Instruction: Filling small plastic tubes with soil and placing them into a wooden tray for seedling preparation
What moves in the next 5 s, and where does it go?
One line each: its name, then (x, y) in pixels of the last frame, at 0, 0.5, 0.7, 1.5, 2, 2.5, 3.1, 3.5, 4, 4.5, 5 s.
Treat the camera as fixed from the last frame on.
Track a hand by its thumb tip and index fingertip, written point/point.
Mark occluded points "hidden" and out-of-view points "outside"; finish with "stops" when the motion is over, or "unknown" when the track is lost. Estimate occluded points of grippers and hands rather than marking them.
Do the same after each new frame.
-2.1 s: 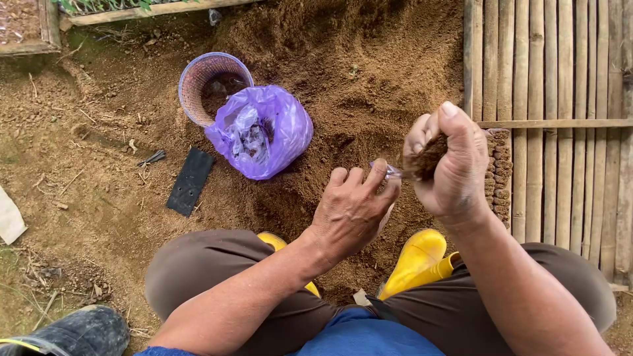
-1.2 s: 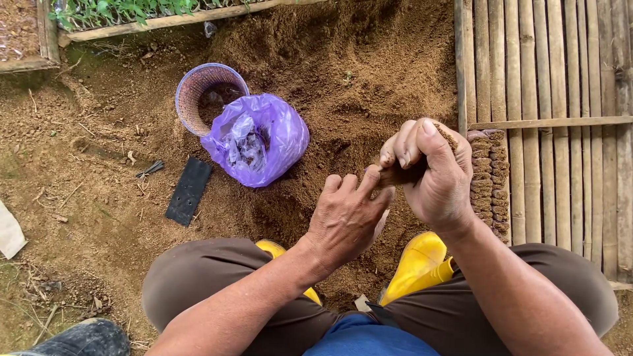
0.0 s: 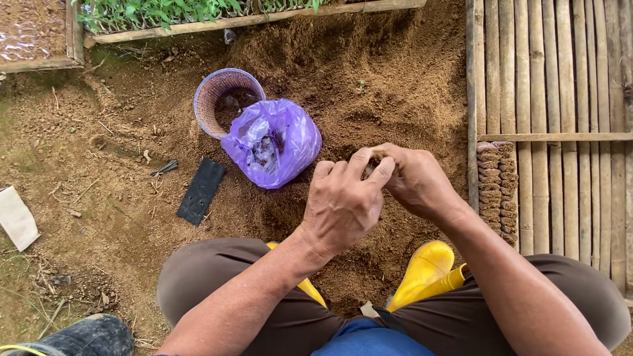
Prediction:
small clear plastic tube: (376, 169) (380, 164) (389, 165) (387, 172) (377, 170) (373, 171) (355, 153) (366, 156) (392, 183) (395, 184) (391, 178)
left hand: (369, 182)/(394, 154) (390, 190)/(389, 157) (398, 190)/(398, 156) (399, 192)/(400, 168) (392, 185)/(397, 166) (388, 185)/(393, 166) (370, 167)/(372, 137) (379, 172)/(381, 140) (402, 203)/(404, 177) (409, 203)/(403, 187) (404, 197)/(404, 176)
right hand: (377, 172)/(366, 157) (371, 176)/(376, 163) (376, 178)/(374, 160) (400, 156)/(390, 155) (434, 167)/(390, 161) (420, 165)/(384, 161) (333, 223)/(339, 204) (366, 151)/(357, 161) (482, 91)/(458, 123) (440, 104)/(429, 148) (422, 142)/(399, 147)

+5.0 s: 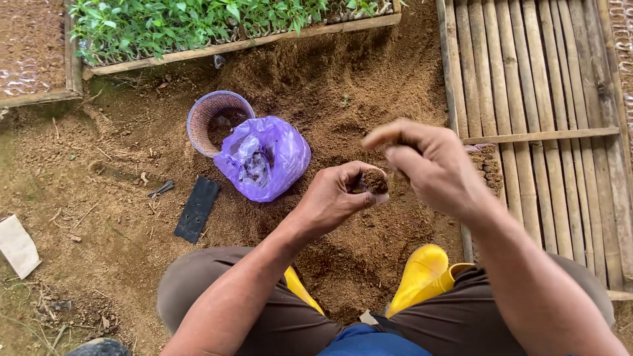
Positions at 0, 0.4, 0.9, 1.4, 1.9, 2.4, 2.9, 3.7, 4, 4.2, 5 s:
small clear plastic tube: (372, 182) (357, 174) (354, 177) (352, 177) (371, 191) (372, 184) (346, 174) (338, 185) (336, 171) (336, 172) (340, 174)
left hand: (385, 199)/(384, 179) (372, 189)/(374, 168) (370, 193)/(373, 173) (368, 191)/(370, 175) (385, 207)/(388, 183) (383, 202)/(384, 186) (359, 183)/(359, 177) (350, 189)/(357, 176) (349, 190)/(351, 169) (357, 183)/(358, 165) (359, 189)/(357, 140)
right hand: (392, 146)/(372, 152) (397, 183)/(361, 157) (398, 186)/(350, 164) (395, 181)/(347, 158) (429, 113)/(404, 135) (397, 146)/(349, 161) (363, 202)/(336, 165) (367, 208)/(340, 173) (357, 203)/(336, 181) (369, 199)/(356, 186) (368, 174)/(357, 136)

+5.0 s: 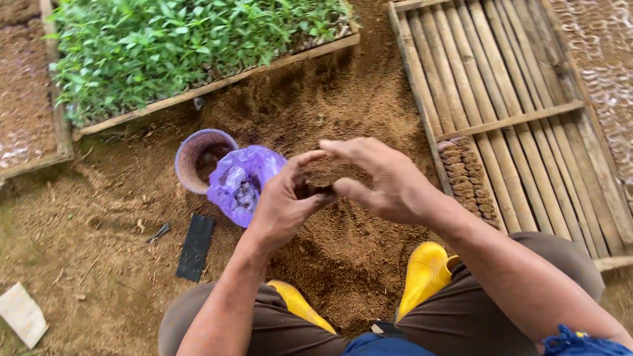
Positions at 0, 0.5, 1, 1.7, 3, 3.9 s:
small clear plastic tube: (316, 187) (325, 190) (324, 192) (338, 183) (517, 249) (504, 256)
left hand: (336, 198)/(327, 153) (338, 205)/(326, 150) (335, 204)/(325, 154) (335, 199)/(322, 153) (337, 222)/(330, 200) (346, 232)/(336, 214)
right hand: (339, 182)/(323, 149) (339, 194)/(334, 180) (343, 191)/(339, 183) (354, 180)/(351, 180) (519, 251)/(518, 243) (523, 270)/(495, 247)

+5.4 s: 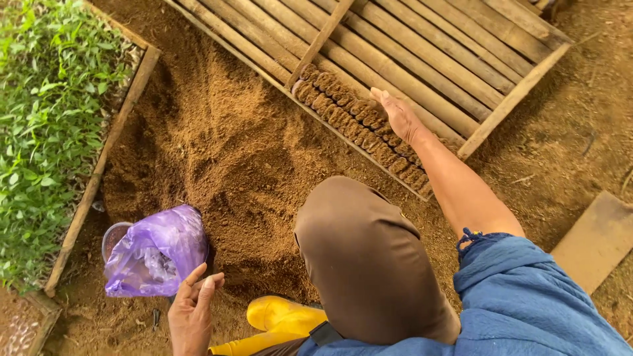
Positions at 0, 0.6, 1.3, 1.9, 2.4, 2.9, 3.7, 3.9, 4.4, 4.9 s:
left hand: (210, 281)/(205, 265) (216, 268)/(212, 254) (222, 260)/(218, 250) (221, 260)/(218, 248) (235, 260)/(232, 247) (238, 263)/(235, 248) (233, 268)/(229, 251) (233, 269)/(226, 251) outside unknown
right hand: (383, 93)/(370, 90) (351, 76)/(344, 64) (316, 61)/(312, 53) (349, 39)/(342, 31) (451, 111)/(433, 117) (442, 138)/(420, 146) (451, 144)/(418, 126) (439, 136)/(428, 125) (390, 98)/(382, 75) (175, 154)/(144, 141)

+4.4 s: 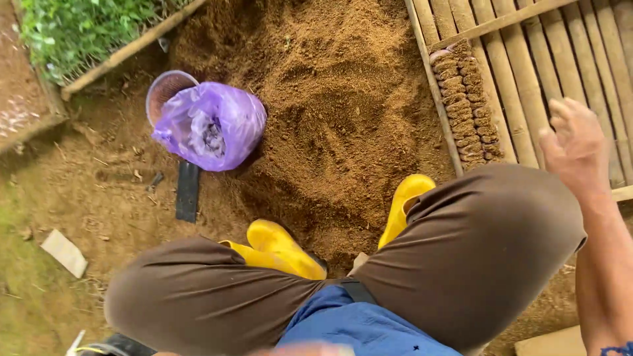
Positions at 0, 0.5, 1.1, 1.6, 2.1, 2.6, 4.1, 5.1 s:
small clear plastic tube: hidden hidden hidden hidden hidden (190, 109) (251, 115) (251, 122)
right hand: (544, 129)/(553, 103) (395, 44)/(375, 10) (309, 129)/(291, 105) (318, 136)/(301, 112) (324, 136)/(306, 111) (294, 129)/(283, 105) (255, 110)/(261, 123) (256, 115)/(263, 122)

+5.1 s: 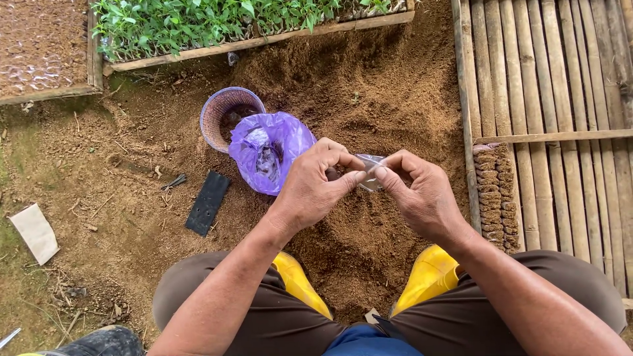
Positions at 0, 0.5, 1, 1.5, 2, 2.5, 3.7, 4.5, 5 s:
small clear plastic tube: (369, 172) (371, 173) (366, 171) (320, 158) (330, 157) (338, 157) (372, 181) (375, 181) (368, 174)
left hand: (360, 171)/(363, 168) (364, 174)/(369, 164) (361, 181)/(367, 158) (331, 172)/(324, 156) (334, 171)/(332, 157) (337, 173)/(338, 156) (370, 199)/(375, 186) (375, 207)/(378, 192) (367, 197)/(371, 185)
right hand: (377, 168)/(376, 174) (375, 169)/(374, 174) (382, 165)/(376, 165) (359, 158)/(369, 137) (341, 197)/(347, 185) (343, 220)/(345, 211) (431, 114)/(408, 131) (394, 132)/(391, 164) (382, 146)/(372, 124)

